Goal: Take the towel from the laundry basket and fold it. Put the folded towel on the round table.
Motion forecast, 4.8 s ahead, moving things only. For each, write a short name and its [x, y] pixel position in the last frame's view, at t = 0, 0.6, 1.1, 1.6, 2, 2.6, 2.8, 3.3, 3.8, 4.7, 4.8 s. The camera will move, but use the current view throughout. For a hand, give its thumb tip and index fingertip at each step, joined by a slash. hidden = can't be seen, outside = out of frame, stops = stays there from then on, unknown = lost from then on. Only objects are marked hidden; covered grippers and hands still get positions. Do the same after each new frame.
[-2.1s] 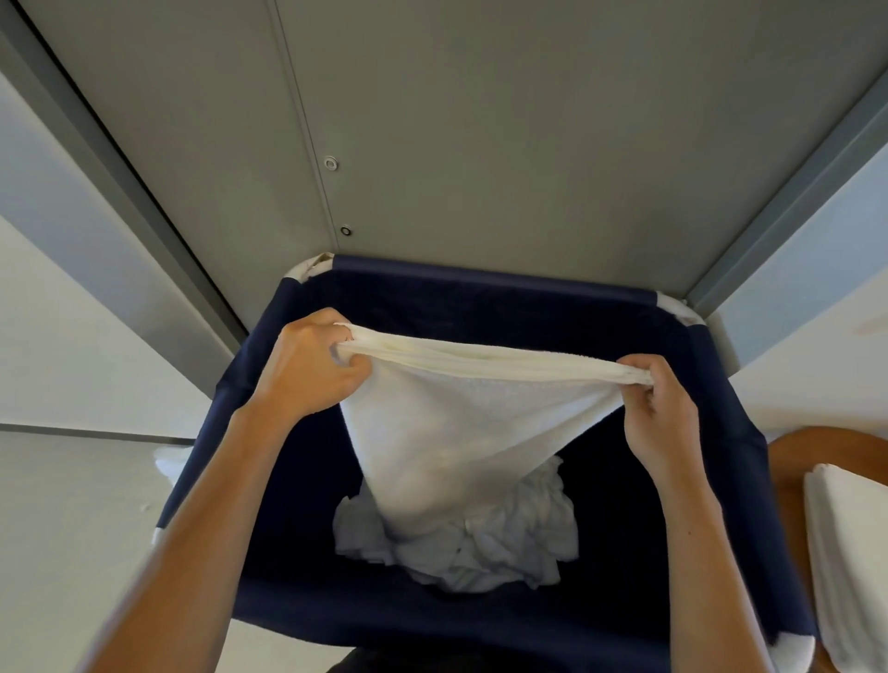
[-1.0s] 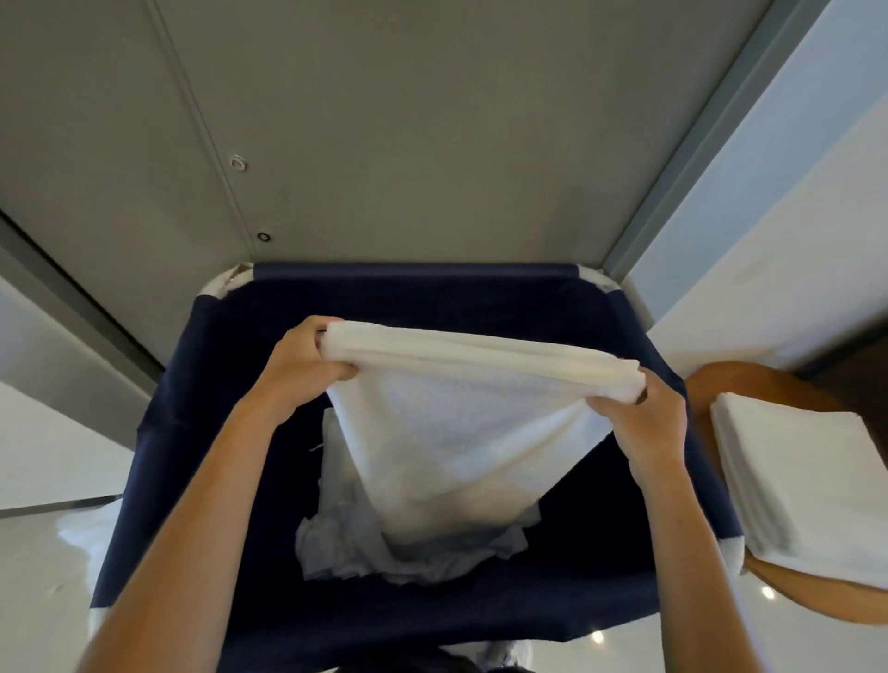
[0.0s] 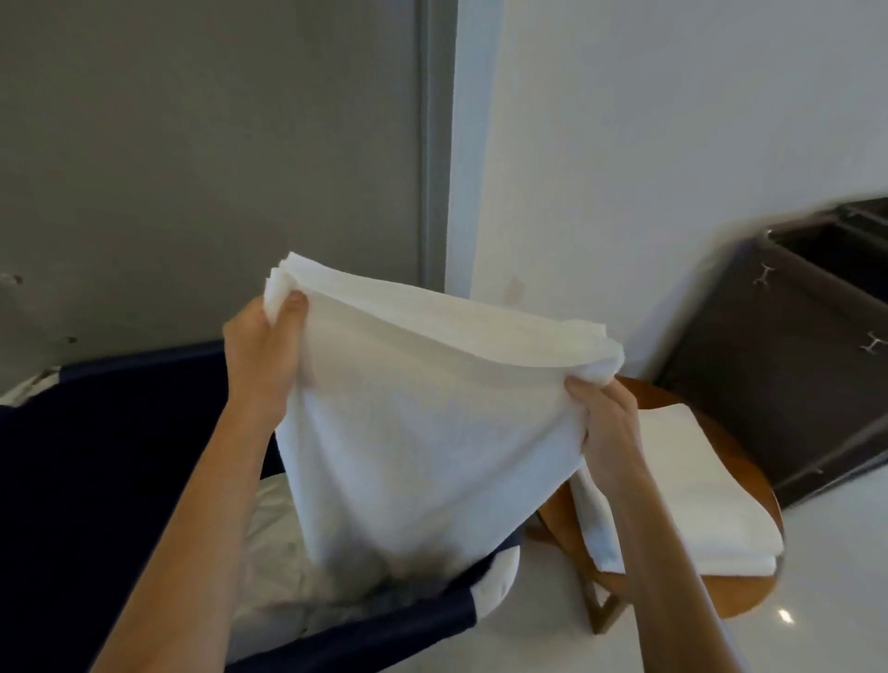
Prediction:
white towel: [423, 416] [642, 321] [744, 223] [828, 183] [860, 232] [814, 218] [831, 166] [826, 174] [861, 255] [773, 428] [752, 426]
left hand: [298, 294]/[305, 314] [565, 189]/[571, 202] [672, 100]/[678, 113] [733, 78]/[739, 99] [766, 114]/[760, 133] [722, 102]/[731, 111] [737, 41]/[746, 52] [733, 73]/[741, 82] [749, 164]/[751, 179] [666, 353]/[659, 362] [651, 353]/[647, 360]
right hand: [564, 380]/[560, 384] [799, 276]/[786, 269] outside outside outside outside outside outside outside [851, 372]/[843, 385] [825, 372]/[817, 378]

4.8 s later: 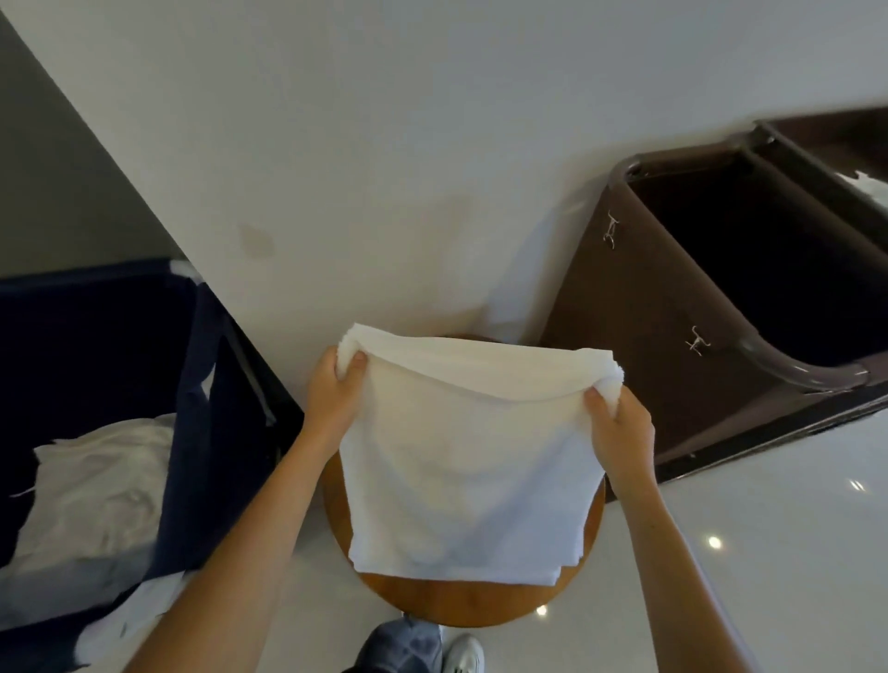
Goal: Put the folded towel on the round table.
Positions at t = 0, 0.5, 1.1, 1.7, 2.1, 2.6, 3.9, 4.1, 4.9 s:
white towel: [469, 455] [463, 453] [463, 449] [461, 458] [457, 460] [460, 467] [537, 474] [595, 529] outside
stack of folded white towels: [465, 569] [465, 569] [465, 569] [465, 569] [465, 569] [457, 451] [574, 468] [692, 561] outside
left hand: [358, 348]/[362, 355] [387, 460]/[377, 452] [375, 471]/[372, 470] [394, 458]/[356, 451] [399, 469]/[357, 465] [401, 470]/[386, 468] [502, 463]/[454, 435] [564, 521]/[502, 488] [860, 594]/[795, 554]
right hand: [595, 384]/[590, 391] [539, 457]/[542, 448] [548, 492]/[556, 479] [509, 483]/[527, 461] [503, 477]/[535, 466] [510, 479]/[523, 479] [593, 481]/[627, 473] [655, 524]/[683, 513] outside

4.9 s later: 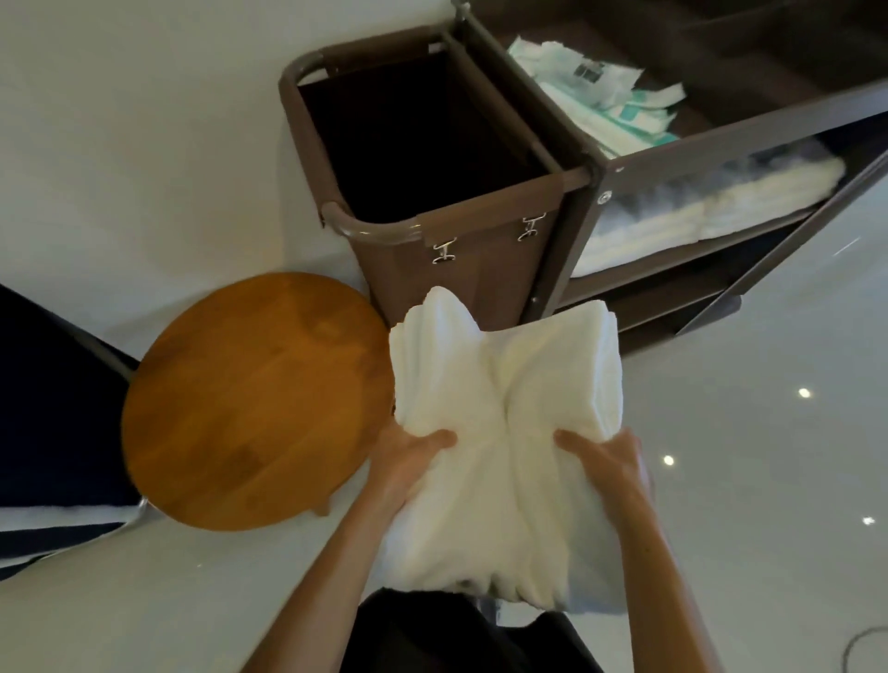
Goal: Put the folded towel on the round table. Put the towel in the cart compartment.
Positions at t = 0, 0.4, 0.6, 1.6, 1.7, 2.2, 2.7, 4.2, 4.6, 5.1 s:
white towel: [502, 451] [609, 411] [648, 394] [688, 355] [669, 345] [599, 316] [595, 310] [568, 293] [581, 303] [588, 313]
stack of folded white towels: [502, 455] [606, 417] [644, 400] [684, 359] [666, 348] [597, 319] [593, 313] [566, 300] [580, 309] [592, 317]
left hand: [457, 434]/[427, 411] [568, 396]/[525, 387] [611, 382]/[561, 377] [650, 359]/[624, 363] [630, 345]/[610, 350] [569, 312]/[545, 324] [558, 318]/[525, 317] [560, 322]/[535, 311] [574, 335]/[554, 319] [699, 396]/[666, 389]
right hand: [558, 429]/[597, 431] [667, 387]/[701, 391] [697, 371]/[722, 370] [709, 333]/[718, 331] [690, 320]/[700, 318] [634, 287]/[634, 287] [636, 288]/[638, 276] [599, 294]/[597, 277] [616, 307]/[611, 295] [718, 364]/[699, 354]

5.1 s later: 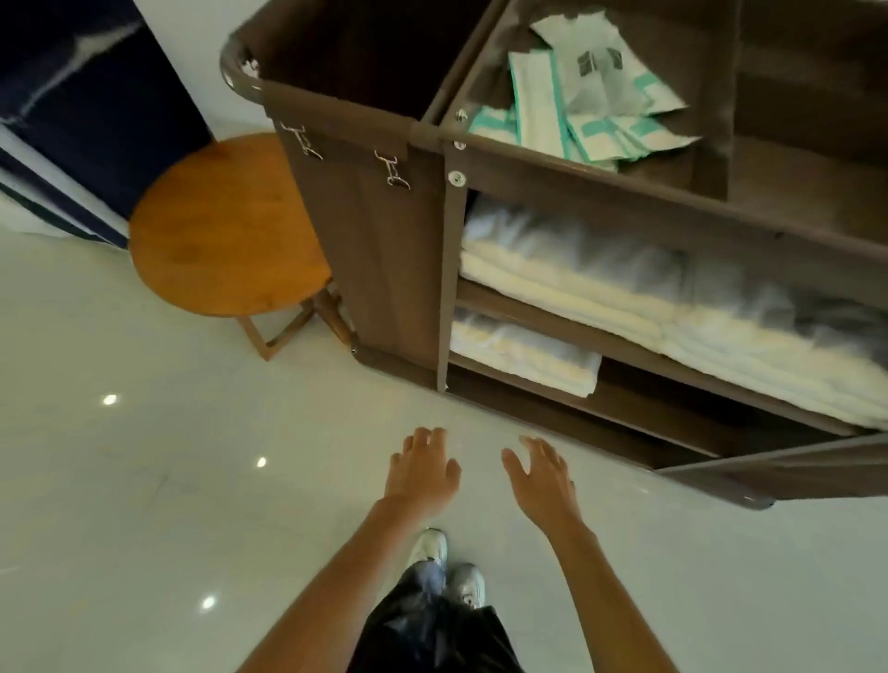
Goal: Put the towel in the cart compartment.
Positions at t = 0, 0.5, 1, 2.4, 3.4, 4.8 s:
left hand: [453, 453]/[445, 428] [359, 522]/[354, 505] [155, 500]/[153, 489] outside outside [23, 112]/[27, 122]
right hand: [507, 448]/[520, 436] [411, 484]/[420, 462] [217, 438]/[238, 419] outside outside [55, 139]/[69, 148]

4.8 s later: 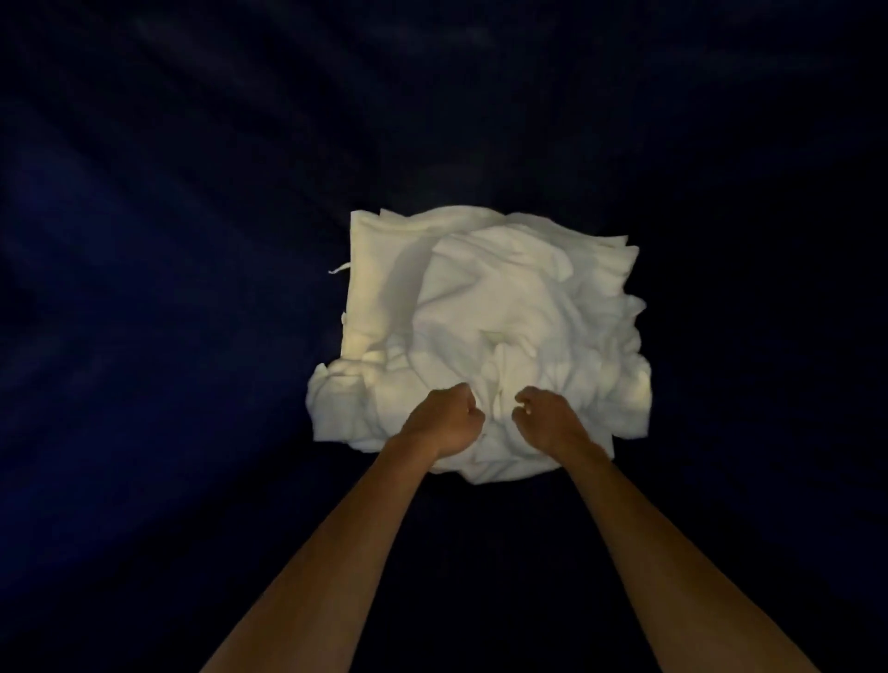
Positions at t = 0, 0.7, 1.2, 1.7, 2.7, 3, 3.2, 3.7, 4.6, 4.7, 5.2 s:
white towel: [493, 319] [487, 324] [481, 417] outside outside outside outside hidden hidden hidden hidden
left hand: [477, 403]/[469, 407] [472, 415]/[464, 413] [488, 468]/[499, 409] outside unknown
right hand: [514, 406]/[515, 397] [509, 387]/[514, 383] [532, 487]/[540, 509] [726, 641]/[707, 568] unknown

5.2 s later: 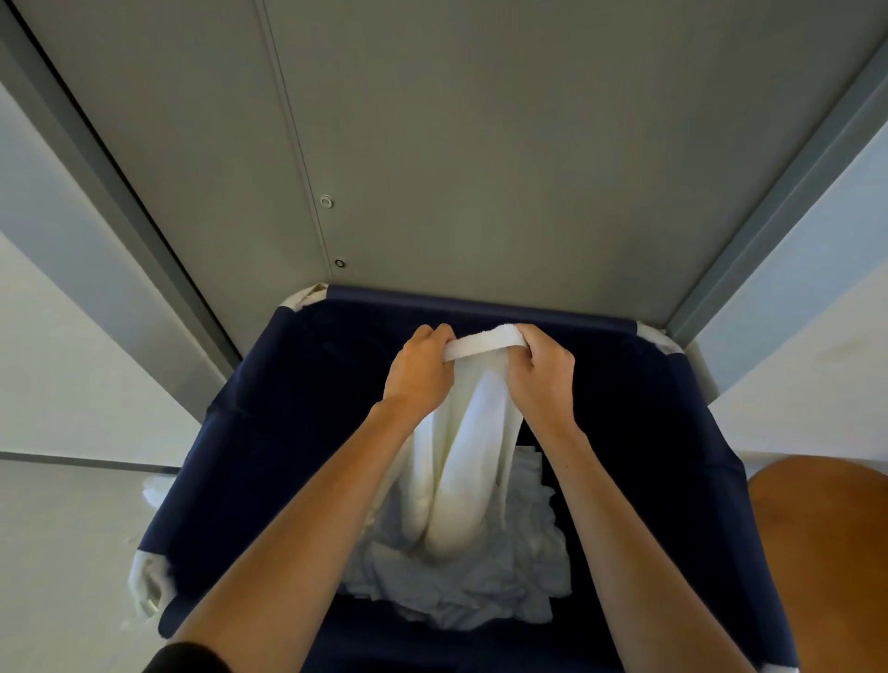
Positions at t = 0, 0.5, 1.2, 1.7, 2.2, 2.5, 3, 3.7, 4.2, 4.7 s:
white towel: [462, 444] [456, 468] [456, 458] [454, 464] [445, 441] [471, 463] [472, 471] [435, 458] [436, 456] [427, 461]
left hand: [442, 356]/[450, 351] [464, 348]/[494, 343] [472, 344]/[470, 352] [474, 334]/[466, 343] [435, 326]/[435, 334] [457, 373]/[481, 326] [480, 381]/[488, 370] [444, 351]/[456, 339] [429, 351]/[443, 344] [425, 359]/[440, 351]
right hand: [522, 350]/[495, 336] [474, 380]/[484, 400] [497, 392]/[499, 373] [463, 393]/[473, 391] [482, 435]/[499, 439] [489, 402]/[494, 410] [490, 407]/[487, 406] [438, 446]/[440, 421] [465, 453]/[472, 449] [464, 442]/[464, 441]

